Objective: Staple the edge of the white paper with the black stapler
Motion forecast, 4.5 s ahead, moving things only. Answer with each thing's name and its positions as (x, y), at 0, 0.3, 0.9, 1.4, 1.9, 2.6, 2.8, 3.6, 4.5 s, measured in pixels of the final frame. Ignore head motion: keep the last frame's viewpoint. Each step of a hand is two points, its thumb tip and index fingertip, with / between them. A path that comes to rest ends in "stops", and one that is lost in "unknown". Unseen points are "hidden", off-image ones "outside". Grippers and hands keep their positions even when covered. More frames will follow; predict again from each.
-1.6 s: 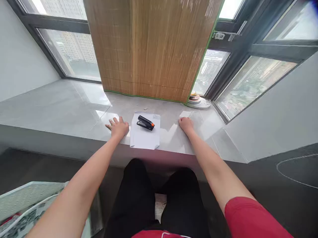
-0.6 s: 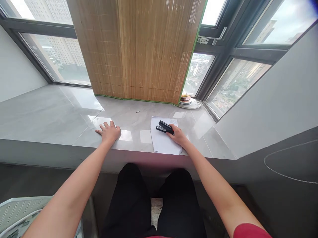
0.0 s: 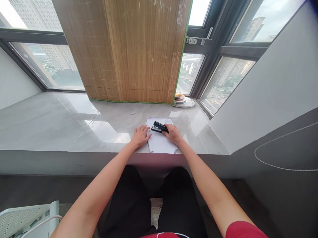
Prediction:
short staple pieces: hidden hidden hidden hidden hidden (135, 134) (139, 134) (155, 134) (177, 114)
left hand: (148, 134)/(149, 129) (150, 135)/(150, 130) (150, 135)/(148, 127) (150, 134)/(148, 127) (145, 130)/(147, 125) (137, 129)/(137, 131) (141, 129)/(137, 137) unknown
right hand: (163, 132)/(162, 127) (164, 132)/(162, 128) (171, 125)/(170, 133) (169, 126)/(169, 133) (163, 130)/(161, 126) (162, 133)/(157, 130) (160, 128)/(159, 124) (156, 137)/(155, 136) (179, 115)/(177, 114)

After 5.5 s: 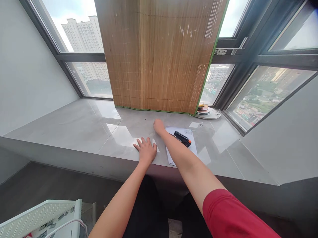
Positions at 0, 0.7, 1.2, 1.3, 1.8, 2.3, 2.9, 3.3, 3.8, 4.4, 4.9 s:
strip of staples: hidden (169, 149) (169, 145) (166, 141) (169, 134) (169, 135) (169, 136) hidden hidden hidden hidden
left hand: (154, 144)/(149, 139) (169, 152)/(169, 150) (172, 146)/(170, 145) (168, 142)/(166, 141) (169, 135)/(171, 133) (168, 136)/(170, 136) (170, 137)/(172, 137) (169, 137)/(171, 136) (170, 137)/(172, 137) (171, 138)/(172, 137) (176, 141)/(174, 131)
right hand: (155, 127)/(154, 126) (165, 151)/(167, 146) (179, 140)/(182, 140) (183, 136)/(186, 135) (183, 141)/(182, 136) (185, 140)/(184, 136) stops

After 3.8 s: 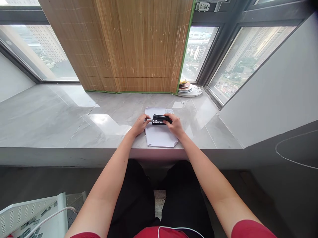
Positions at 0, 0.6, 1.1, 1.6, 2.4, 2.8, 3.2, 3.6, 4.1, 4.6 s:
black stapler: (161, 120) (162, 120) (162, 121) (161, 122) (179, 110) (179, 111) (176, 111) stops
white paper sheets: (160, 128) (160, 128) (160, 128) (160, 128) (160, 130) (162, 132) (165, 134) (164, 134) (167, 131) (167, 131)
left hand: (149, 120)/(150, 120) (149, 121)/(151, 120) (153, 123)/(151, 114) (154, 126)/(152, 116) (151, 121)/(151, 117) (160, 113)/(163, 110) (162, 113)/(165, 112) (166, 120)/(170, 119) stops
right hand: (164, 121)/(162, 117) (165, 120)/(163, 116) (164, 121)/(162, 118) (163, 122)/(161, 118) (179, 103)/(180, 108) (178, 103)/(180, 109) (171, 109)/(171, 108) (172, 109)/(170, 108) stops

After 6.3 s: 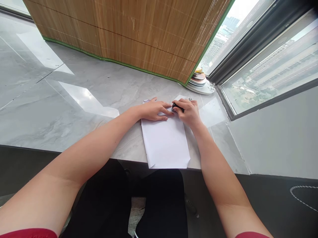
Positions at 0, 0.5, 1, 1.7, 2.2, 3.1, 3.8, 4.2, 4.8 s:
black stapler: (178, 107) (184, 104) (189, 100) (168, 107) (168, 112) (195, 119) (158, 111) (158, 111) (140, 109)
white paper sheets: (164, 135) (164, 135) (163, 135) (160, 128) (164, 126) (188, 132) (149, 124) (135, 126) (134, 126)
left hand: (167, 119)/(173, 118) (166, 119)/(172, 117) (166, 119)/(171, 110) (157, 106)/(161, 101) (153, 92)/(157, 92) (146, 94)/(147, 93) (110, 64)/(107, 79) (102, 62)/(102, 78) (114, 65)/(110, 79)
right hand: (175, 107)/(171, 106) (183, 101)/(179, 100) (187, 103)/(190, 101) (167, 111)/(170, 109) (169, 115)/(170, 113) (207, 111)/(199, 111) (151, 98)/(152, 91) (146, 86)/(147, 92) (146, 106)/(152, 104)

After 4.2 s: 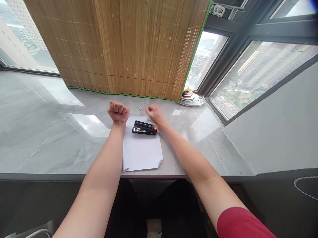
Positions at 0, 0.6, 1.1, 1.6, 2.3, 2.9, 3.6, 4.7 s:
black stapler: (145, 128) (145, 128) (160, 127) (164, 130) (163, 129) (164, 129) (164, 127) (162, 130)
white paper sheets: (142, 143) (142, 144) (158, 142) (163, 141) (166, 139) stops
left hand: (114, 99)/(114, 110) (122, 99)/(119, 110) (145, 110)/(136, 113) (151, 121)/(151, 122) (151, 119)/(153, 119) (152, 113)/(154, 114) (152, 110)/(153, 111) (159, 114)/(159, 110)
right hand: (146, 109)/(148, 113) (149, 126)/(154, 123) (162, 133)/(165, 130) (166, 134)/(171, 131) (170, 132)/(168, 128) (175, 129)/(174, 129) (165, 130)/(163, 127) (164, 133)/(163, 130)

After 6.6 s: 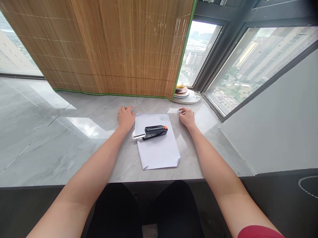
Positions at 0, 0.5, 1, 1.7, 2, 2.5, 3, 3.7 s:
black stapler: (155, 132) (155, 133) (162, 121) (161, 120) (161, 120) (161, 120) (162, 119) (156, 124)
left hand: (132, 112)/(134, 110) (131, 107)/(135, 108) (143, 108)/(148, 109) (153, 122)/(153, 121) (153, 122)/(153, 120) (153, 122)/(153, 121) (153, 122)/(152, 122) (155, 126)/(155, 114)
right hand: (181, 113)/(178, 111) (153, 135)/(148, 129) (161, 121)/(158, 116) (161, 121)/(157, 116) (160, 121)/(157, 117) (161, 121)/(157, 116) (161, 121)/(157, 116) (157, 123)/(152, 119)

